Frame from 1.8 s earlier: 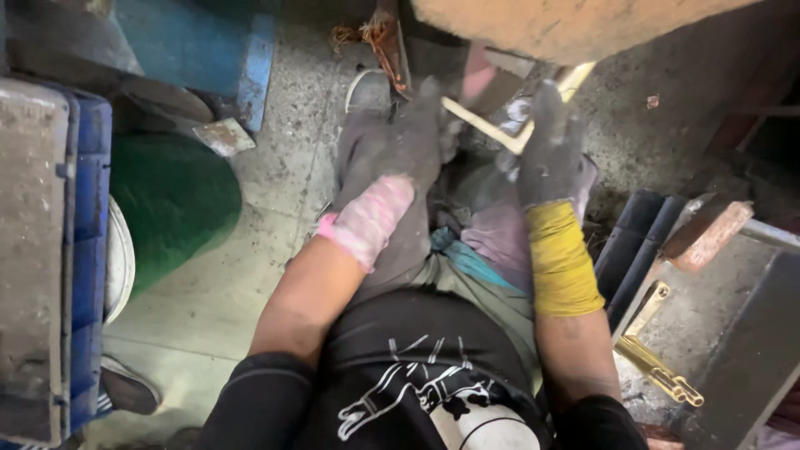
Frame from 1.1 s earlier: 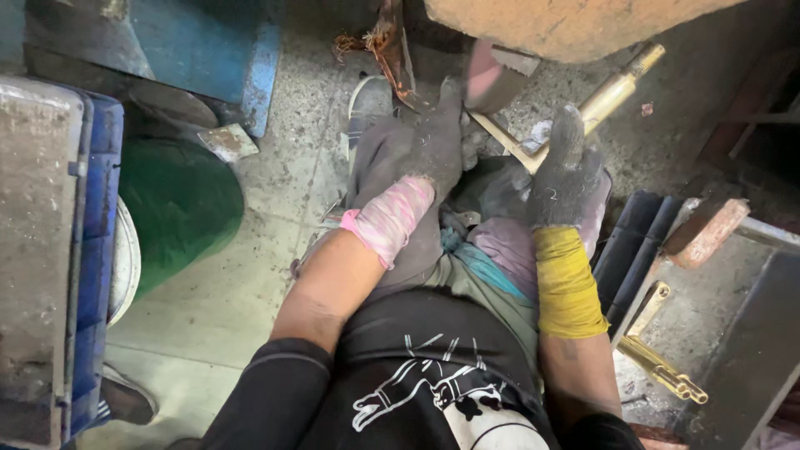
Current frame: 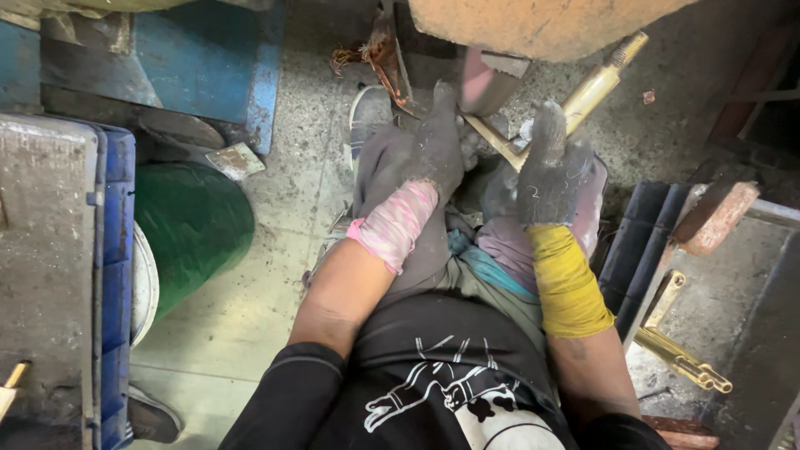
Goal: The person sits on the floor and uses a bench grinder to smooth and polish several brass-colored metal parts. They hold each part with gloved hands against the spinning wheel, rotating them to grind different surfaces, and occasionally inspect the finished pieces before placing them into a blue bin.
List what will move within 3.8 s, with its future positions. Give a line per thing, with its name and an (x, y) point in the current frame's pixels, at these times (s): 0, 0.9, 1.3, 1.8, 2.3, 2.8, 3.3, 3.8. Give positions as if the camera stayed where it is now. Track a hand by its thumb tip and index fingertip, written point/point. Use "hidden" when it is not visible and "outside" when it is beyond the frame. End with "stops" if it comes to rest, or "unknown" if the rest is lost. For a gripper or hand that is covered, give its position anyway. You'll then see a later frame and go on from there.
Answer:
L-shaped brass spout with threaded end: (530, 151) (516, 139) (507, 135) (496, 139) (482, 126) (506, 217) (540, 312) (544, 332)
left hand: (446, 84)/(468, 115) (443, 91)/(461, 113) (433, 90)/(451, 109) (418, 90)/(436, 108) (424, 108)/(410, 89) (400, 129)/(430, 109) (473, 174)/(519, 137) (480, 175)/(517, 140)
right hand: (548, 119)/(552, 131) (532, 112)/(547, 85) (532, 111)/(550, 73) (501, 139)/(516, 127) (488, 123)/(492, 121) (495, 222)/(503, 197) (516, 293)/(517, 260) (514, 305)/(528, 274)

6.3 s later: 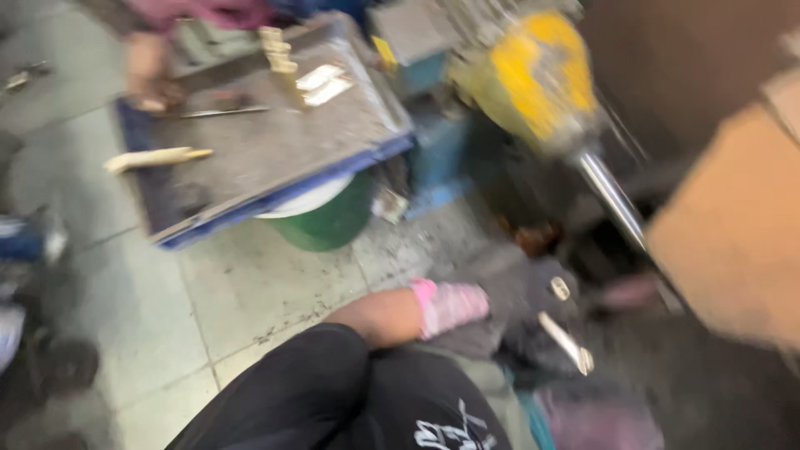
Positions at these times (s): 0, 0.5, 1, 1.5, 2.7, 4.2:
L-shaped brass spout with threaded end: (556, 331) (587, 317) (593, 307) (592, 322) (630, 384) (575, 301)
reddish-brown polishing compound bar: hidden (634, 417) (574, 344) (632, 389) outside outside
left hand: (572, 313)/(568, 309) (601, 303)/(600, 284) (601, 298)/(605, 284) (605, 308)/(609, 294) (642, 374)/(664, 339) (592, 279)/(588, 278)
right hand: outside/(744, 421) (685, 435)/(658, 385) (593, 330)/(580, 321) (662, 385)/(646, 362) (623, 437)/outside (620, 352)/(606, 350)

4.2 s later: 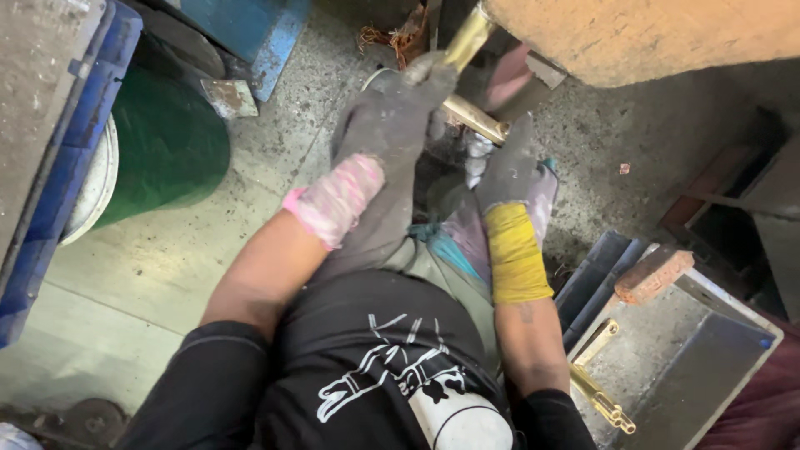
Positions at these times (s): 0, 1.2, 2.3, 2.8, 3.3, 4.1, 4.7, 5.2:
L-shaped brass spout with threaded end: (452, 105) (457, 108) (473, 117) (467, 108) (463, 97) (471, 103) (476, 113) (475, 83)
left hand: (449, 77)/(450, 71) (460, 74)/(460, 71) (480, 78)/(485, 80) (457, 75)/(473, 82) (453, 77)/(472, 83) (464, 84)/(478, 100) (473, 79)/(483, 98) (471, 85)/(482, 79)
right hand: (521, 129)/(509, 132) (488, 140)/(486, 125) (529, 133)/(504, 136) (535, 151)/(521, 151) (526, 156)/(514, 155) (538, 149)/(539, 142) (546, 139)/(522, 149) (525, 137)/(521, 124)

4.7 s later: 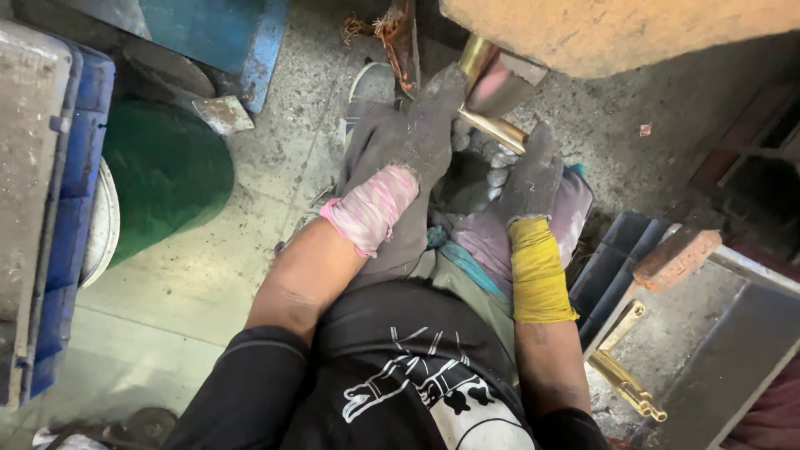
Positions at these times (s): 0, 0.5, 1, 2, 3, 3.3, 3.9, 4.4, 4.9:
L-shaped brass spout with threaded end: (465, 108) (461, 73) (442, 92) (457, 162) (481, 154) (484, 159) (461, 132) (458, 103) (446, 96)
left hand: (456, 73)/(470, 90) (457, 77)/(468, 68) (432, 76)/(446, 65) (409, 159)/(426, 135) (449, 159)/(454, 129) (444, 162)/(449, 132) (421, 144)/(430, 135) (438, 81)/(457, 105) (429, 73)/(447, 96)
right hand: (544, 126)/(519, 138) (522, 124)/(517, 110) (503, 120)/(495, 110) (443, 301)/(441, 257) (456, 308)/(467, 280) (460, 307)/(468, 285) (515, 238)/(497, 212) (510, 165)/(513, 148) (505, 158)/(510, 126)

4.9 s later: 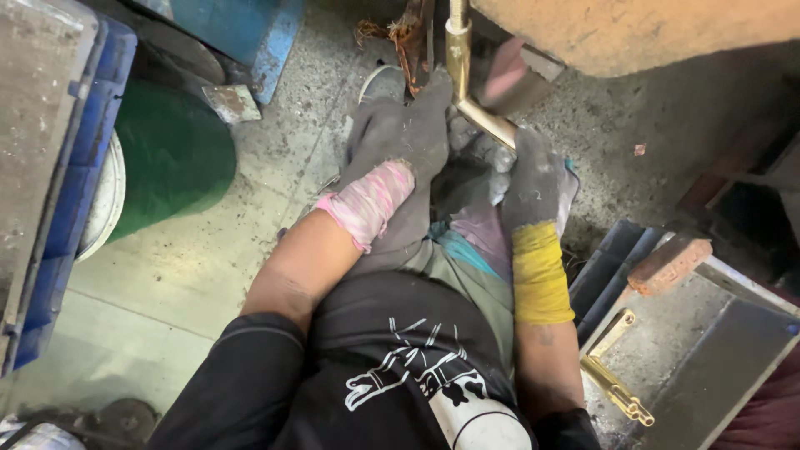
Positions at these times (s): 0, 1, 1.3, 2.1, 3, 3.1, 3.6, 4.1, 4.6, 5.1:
L-shaped brass spout with threaded end: (460, 95) (527, 240) (526, 230) (560, 222) (556, 143) (545, 139) (546, 138) (524, 125) (510, 112) (503, 107)
left hand: (445, 72)/(461, 96) (531, 285)/(576, 220) (439, 242)/(504, 167) (451, 161)/(470, 138) (478, 98)/(476, 120) (465, 98)/(472, 111) (469, 94)/(473, 120) (457, 95)/(466, 99) (436, 74)/(443, 83) (432, 69)/(437, 77)
right hand: (513, 158)/(520, 127) (484, 230)/(535, 197) (490, 245)/(493, 235) (534, 233)/(576, 213) (510, 155)/(556, 140) (503, 151)/(532, 146) (505, 146)/(526, 148) (490, 129)/(517, 119) (476, 120)/(491, 107) (463, 119)/(485, 105)

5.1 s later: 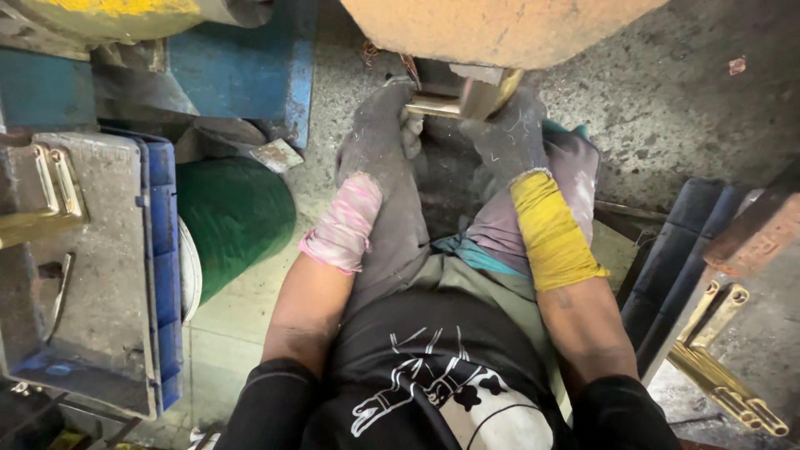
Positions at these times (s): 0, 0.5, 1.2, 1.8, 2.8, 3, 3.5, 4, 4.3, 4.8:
L-shaped brass spout with threaded end: (498, 99) (502, 94) (498, 94) (503, 98) (506, 107) (521, 107) (505, 107) (519, 109) (528, 109) (510, 107)
left hand: (406, 90)/(415, 95) (414, 84)/(423, 94) (399, 86)/(402, 97) (410, 108)/(418, 119) (424, 137)/(424, 121) (443, 133)/(443, 123) (429, 138)/(421, 127) (433, 135)/(432, 127) (451, 138)/(449, 134) (419, 120)/(426, 116)
right hand: (462, 121)/(483, 100) (456, 107)/(485, 72) (452, 114)/(486, 82) (463, 129)/(475, 122) (454, 141)/(462, 135) (465, 143)/(472, 127) (459, 142)/(459, 137) (474, 136)/(479, 114) (488, 135)/(500, 124) (476, 130)/(491, 112)

